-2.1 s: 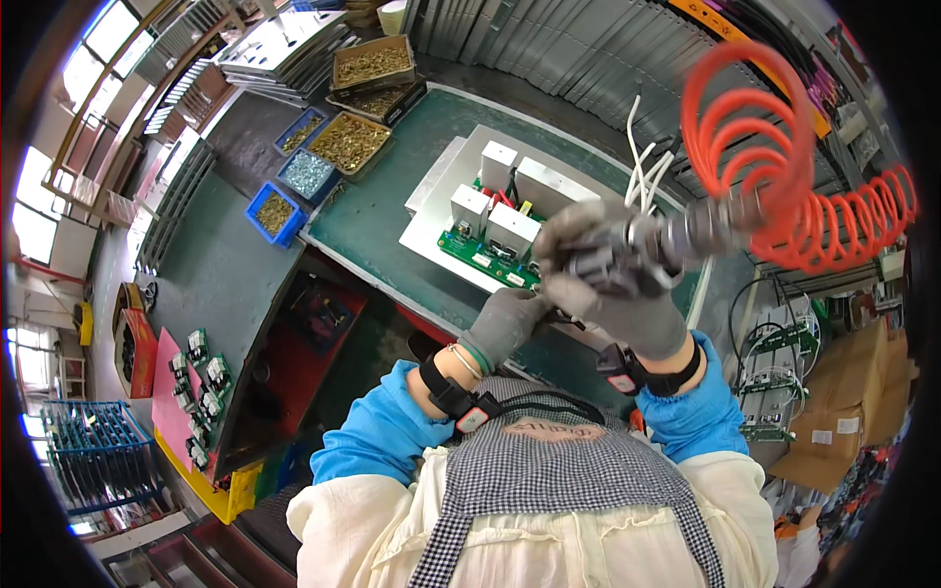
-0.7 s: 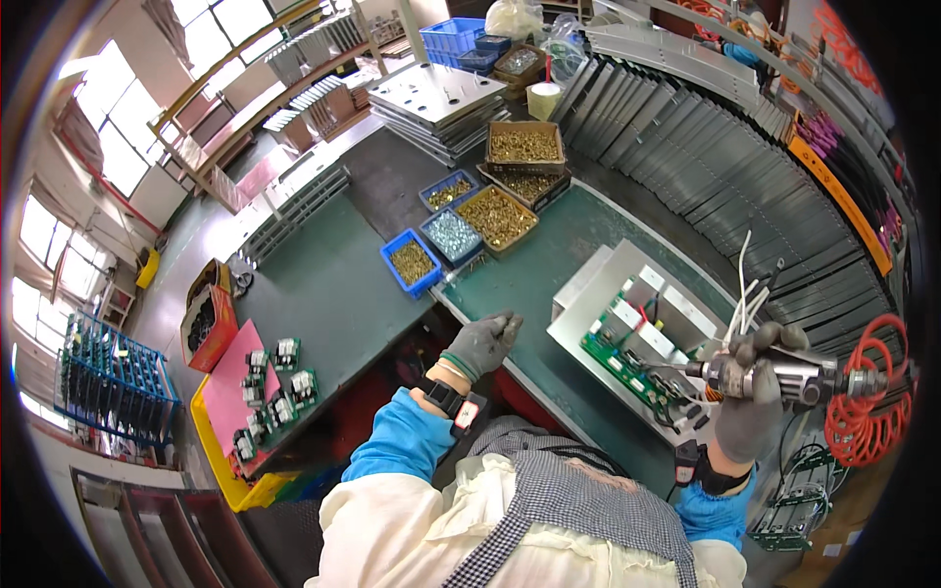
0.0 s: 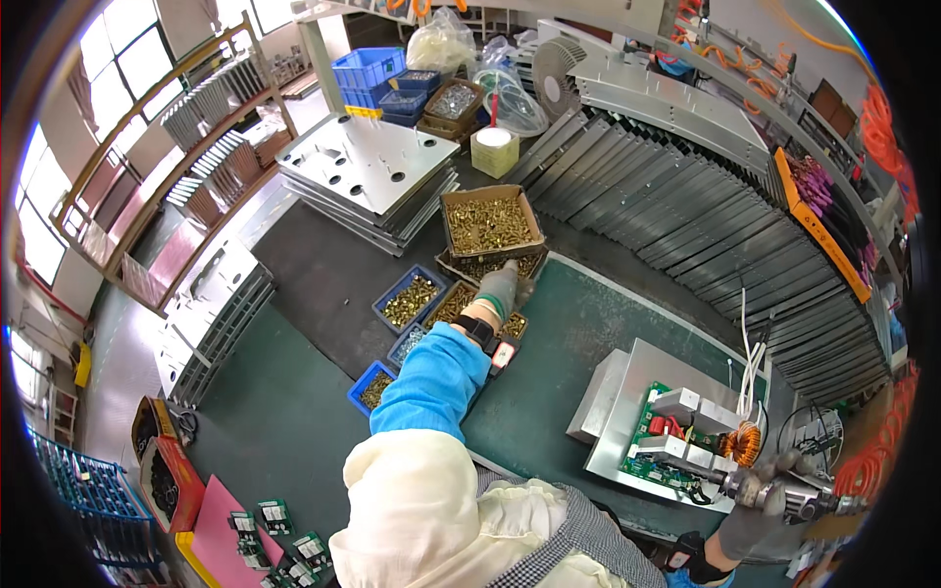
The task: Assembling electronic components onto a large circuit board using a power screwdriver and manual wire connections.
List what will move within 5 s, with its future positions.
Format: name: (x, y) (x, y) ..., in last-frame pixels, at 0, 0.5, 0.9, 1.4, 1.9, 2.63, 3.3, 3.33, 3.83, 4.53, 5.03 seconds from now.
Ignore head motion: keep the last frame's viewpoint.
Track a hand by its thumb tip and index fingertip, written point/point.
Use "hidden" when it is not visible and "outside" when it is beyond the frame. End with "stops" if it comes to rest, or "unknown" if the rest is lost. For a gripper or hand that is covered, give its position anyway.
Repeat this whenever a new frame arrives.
silver pneumatic screwdriver: (779, 495) (782, 487) (776, 488) (768, 505) (765, 495) (761, 486) (760, 416) (755, 416) (755, 441) (764, 515) (758, 507)
small brass screw: hidden hidden hidden hidden (561, 358) (640, 382) (649, 365) (653, 367) (754, 292) hidden hidden
left hand: (513, 260)/(525, 278) (407, 293)/(416, 277) (407, 299)/(417, 291) (406, 296)/(407, 291) (566, 362)/(575, 356) (631, 366)/(647, 380) (716, 404)/(720, 398) (715, 398)/(721, 395) (771, 415)/(758, 429) (847, 306)/(844, 292) (836, 201)/(837, 193)
right hand: (776, 488)/(799, 455) (782, 482)/(805, 455) (771, 480)/(800, 449) (775, 501)/(800, 472) (794, 498)/(820, 461) (770, 478)/(806, 456) (771, 452)/(788, 362) (765, 449)/(783, 363) (719, 553)/(741, 501) (749, 535)/(759, 508) (748, 521)/(751, 502)

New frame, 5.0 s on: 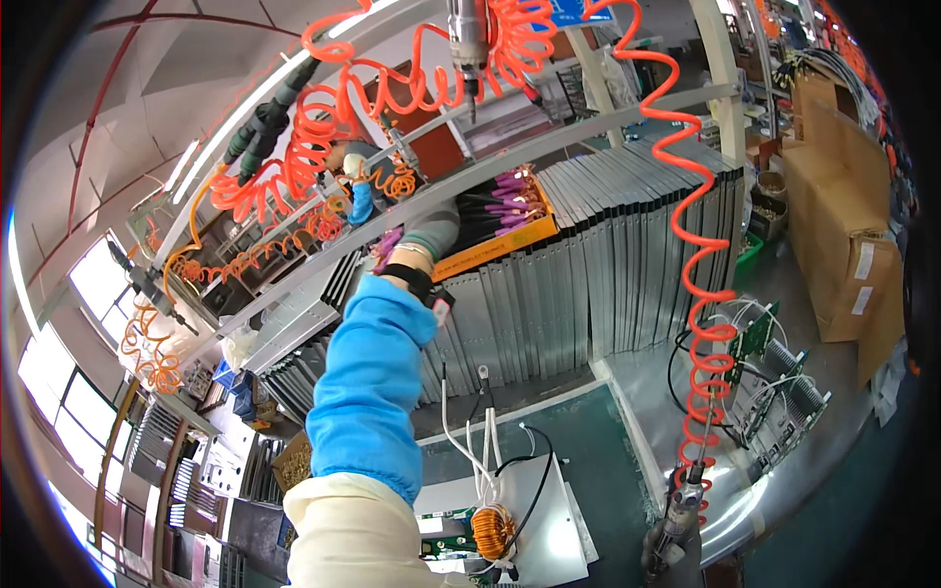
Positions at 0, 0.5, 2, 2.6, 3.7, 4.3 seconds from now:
silver pneumatic screwdriver: (678, 517) (660, 535) outside outside outside outside
black cable with pink ends: hidden hidden (381, 370) (428, 407) (583, 452) (603, 461)
small brass screw: hidden hidden (414, 523) (393, 543) hidden hidden
left hand: (451, 199)/(452, 186) (459, 198)/(457, 191) (346, 439)/(360, 414) (361, 516)/(379, 489) (572, 535)/(571, 527) (577, 540)/(572, 534)
right hand: (663, 548)/(665, 519) (644, 561)/(652, 528) outside outside outside outside

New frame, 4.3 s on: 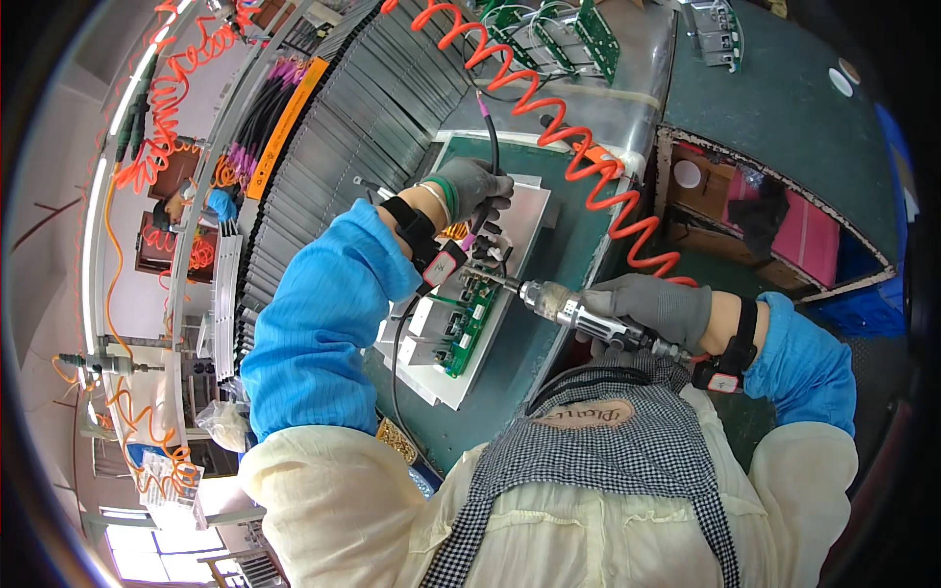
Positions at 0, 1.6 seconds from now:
silver pneumatic screwdriver: (581, 315) (510, 150)
black cable with pink ends: (494, 166) (541, 227)
left hand: (511, 181)/(507, 187) (427, 423)/(431, 414)
right hand: (585, 297)/(584, 326) (524, 155)/(509, 146)

